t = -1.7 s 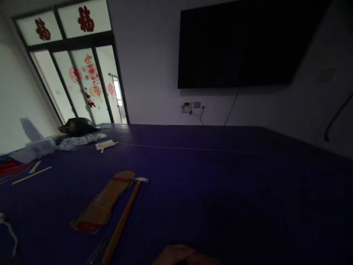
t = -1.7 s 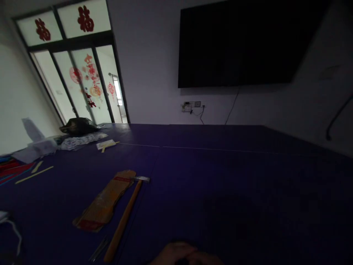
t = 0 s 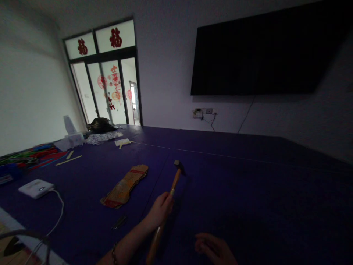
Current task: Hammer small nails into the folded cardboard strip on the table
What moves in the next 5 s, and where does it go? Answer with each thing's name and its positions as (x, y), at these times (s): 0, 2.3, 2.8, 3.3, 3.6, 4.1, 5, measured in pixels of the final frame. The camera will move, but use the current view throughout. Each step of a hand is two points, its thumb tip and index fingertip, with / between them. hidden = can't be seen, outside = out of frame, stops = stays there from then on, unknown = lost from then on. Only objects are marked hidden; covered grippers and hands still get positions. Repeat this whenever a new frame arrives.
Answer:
wooden-handled hammer: (169, 200) (272, 242) (272, 244) (272, 248) (272, 251) (278, 256) (278, 256)
folded cardboard strip: (125, 186) hidden hidden (142, 177) (174, 198) (199, 216) (203, 220)
right hand: (200, 246)/(194, 242) (259, 223)/(262, 230) (263, 227)/(259, 227) unknown

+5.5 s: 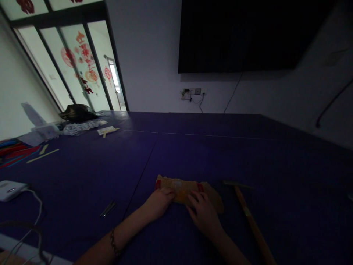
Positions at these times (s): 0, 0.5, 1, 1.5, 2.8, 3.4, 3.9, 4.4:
left hand: (170, 200)/(176, 197) (108, 220)/(120, 208) (113, 227)/(125, 215) (121, 215)/(126, 213) (196, 192)/(198, 191) (194, 195)/(197, 196) stops
right hand: (190, 206)/(187, 197) (190, 206)/(187, 197) (190, 206)/(187, 197) (190, 205)/(186, 196) (194, 205)/(195, 191) stops

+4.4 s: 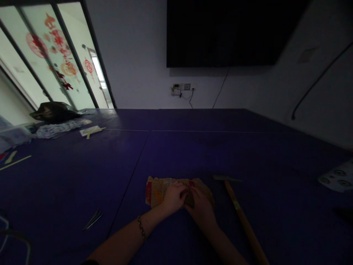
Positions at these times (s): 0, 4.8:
wooden-handled hammer: (237, 206) (220, 217)
right hand: (187, 202)/(187, 190) (218, 248)/(214, 235)

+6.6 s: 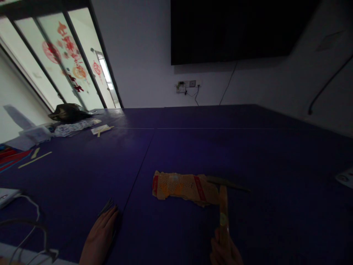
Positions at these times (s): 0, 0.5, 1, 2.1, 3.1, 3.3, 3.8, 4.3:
small metal nail: hidden hidden (153, 196) (191, 185) stops

